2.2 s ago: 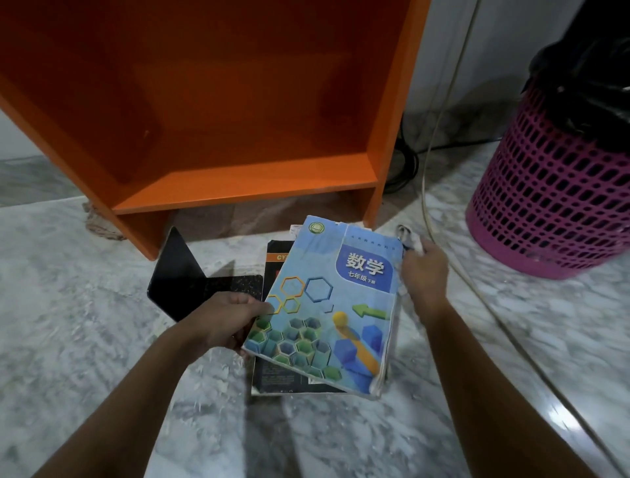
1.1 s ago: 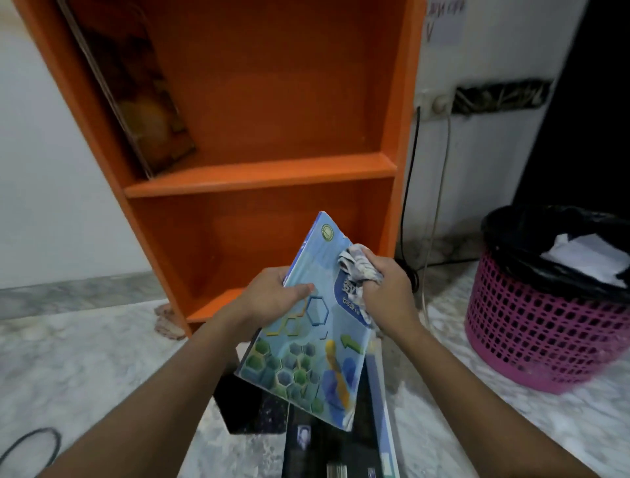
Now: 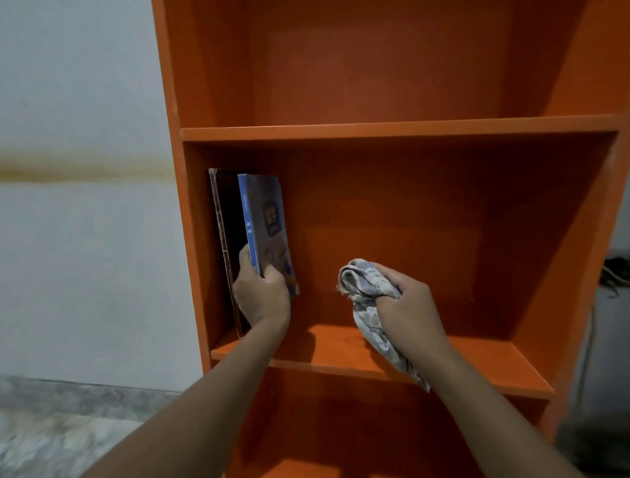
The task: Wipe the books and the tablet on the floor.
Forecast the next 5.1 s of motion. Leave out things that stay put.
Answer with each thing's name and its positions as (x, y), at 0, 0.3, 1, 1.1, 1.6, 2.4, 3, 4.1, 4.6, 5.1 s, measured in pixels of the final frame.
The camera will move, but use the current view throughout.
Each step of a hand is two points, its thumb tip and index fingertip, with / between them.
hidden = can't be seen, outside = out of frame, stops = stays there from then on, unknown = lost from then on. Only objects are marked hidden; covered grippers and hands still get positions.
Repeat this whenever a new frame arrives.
blue math textbook: (268, 237) (263, 237) (255, 254) (255, 254) hidden hidden hidden hidden hidden hidden
grey-white patterned cloth: (372, 306) (365, 313) (375, 399) (377, 462) outside outside outside outside outside outside
left hand: (261, 264)/(255, 247) (254, 262)/(246, 248) (270, 324)/(255, 308) (286, 362)/(277, 343) outside outside outside outside outside outside
right hand: (382, 303)/(357, 264) (375, 309)/(356, 273) (390, 396)/(362, 350) (393, 457)/(361, 409) outside outside outside outside outside outside

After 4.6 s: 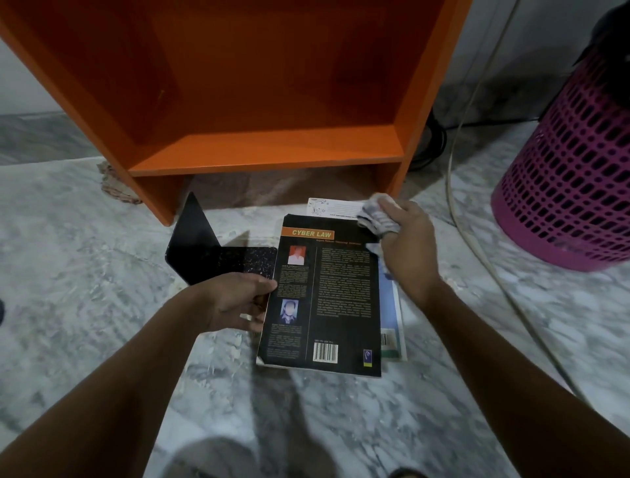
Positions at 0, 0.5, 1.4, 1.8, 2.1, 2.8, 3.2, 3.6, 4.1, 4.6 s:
grey-white patterned cloth: (377, 217) (386, 215) (307, 214) (380, 202) (358, 226) (415, 195) (422, 211) (287, 327) (333, 201) (345, 184)
black Cyber Law book: (325, 294) (324, 293) (323, 297) (322, 294) (320, 298) (320, 236) (352, 281) (339, 273) (331, 283) (330, 283)
left hand: (275, 285)/(282, 297) (274, 284)/(280, 298) (274, 283)/(280, 296) (275, 281)/(282, 297) (290, 276)/(284, 291) (375, 246)/(377, 225) (328, 235)/(328, 240) (279, 269)/(284, 285) (281, 273)/(282, 284) (275, 269)/(283, 283)
right hand: (388, 232)/(380, 198) (386, 211)/(390, 201) (314, 228)/(299, 192) (387, 202)/(378, 188) (354, 246)/(359, 211) (422, 196)/(419, 159) (438, 224)/(437, 186) (313, 361)/(280, 314) (354, 215)/(334, 181) (355, 195)/(349, 167)

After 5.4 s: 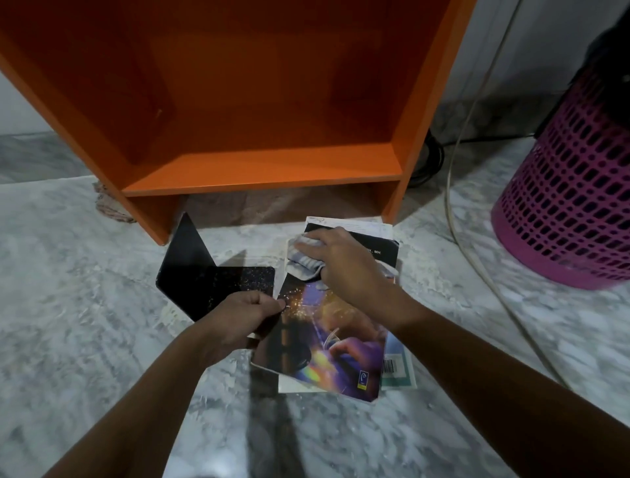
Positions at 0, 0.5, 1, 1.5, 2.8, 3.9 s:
grey-white patterned cloth: (305, 259) (330, 248) (379, 249) (379, 204) outside (296, 56)
black Cyber Law book: (330, 313) (328, 311) (333, 310) (293, 242) hidden hidden
left hand: (286, 302)/(279, 313) (286, 304)/(275, 318) (304, 285)/(308, 294) (294, 214)/(295, 208) outside outside
right hand: (331, 260)/(296, 239) (351, 260)/(329, 223) (383, 273)/(387, 234) (393, 206)/(374, 181) outside (302, 23)/outside

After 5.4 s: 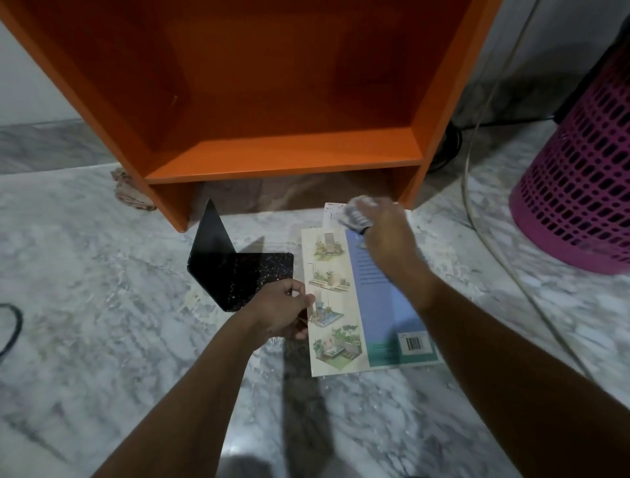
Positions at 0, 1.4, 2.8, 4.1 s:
grey-white patterned cloth: (357, 215) (393, 244) (365, 240) (396, 251)
kolam hias garden book: (366, 298) (323, 258) (342, 283) (350, 291)
left hand: (311, 295)/(309, 302) (312, 207)/(302, 212) (291, 263)/(291, 281) (303, 258)/(303, 260)
right hand: (372, 225)/(358, 199) (406, 238)/(395, 217) (390, 254)/(367, 219) (403, 260)/(407, 235)

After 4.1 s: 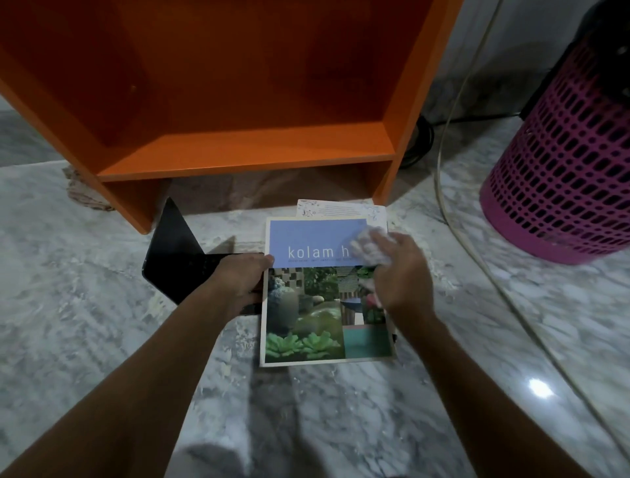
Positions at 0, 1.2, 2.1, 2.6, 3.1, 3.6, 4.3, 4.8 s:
grey-white patterned cloth: (370, 248) (361, 171) outside outside outside outside (347, 211) (316, 282)
kolam hias garden book: (323, 291) (301, 243) outside outside outside outside outside hidden
left hand: (274, 258)/(274, 260) (274, 201)/(270, 183) unknown
right hand: (377, 257)/(381, 232) (369, 180)/(367, 151) unknown

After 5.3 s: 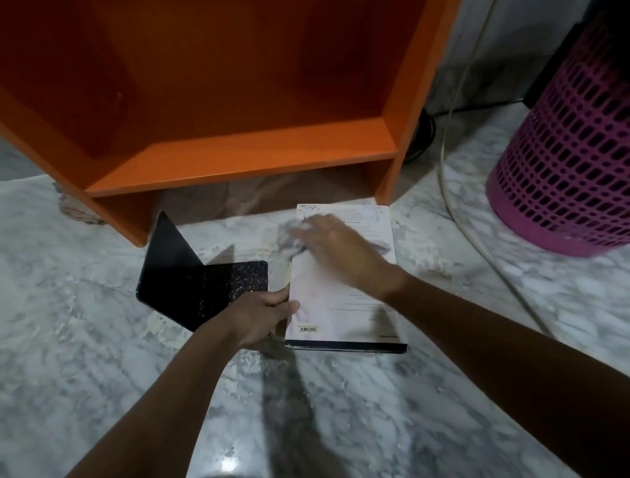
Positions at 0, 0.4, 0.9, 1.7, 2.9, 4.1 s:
grey-white patterned cloth: (293, 239) (287, 252) (299, 307) (367, 240) (417, 254) (366, 205)
white Allah book: (345, 278) (346, 277) (344, 277) (335, 283) (339, 287) (330, 294)
left hand: (297, 296)/(298, 283) (297, 296)/(298, 281) (297, 304)/(302, 301) (295, 287)/(286, 299) (393, 296)/(390, 276) (273, 296)/(281, 302)
right hand: (312, 249)/(288, 227) (306, 274)/(275, 250) (312, 339)/(288, 313) (374, 255)/(373, 224) (426, 228)/(421, 214) (386, 215)/(359, 200)

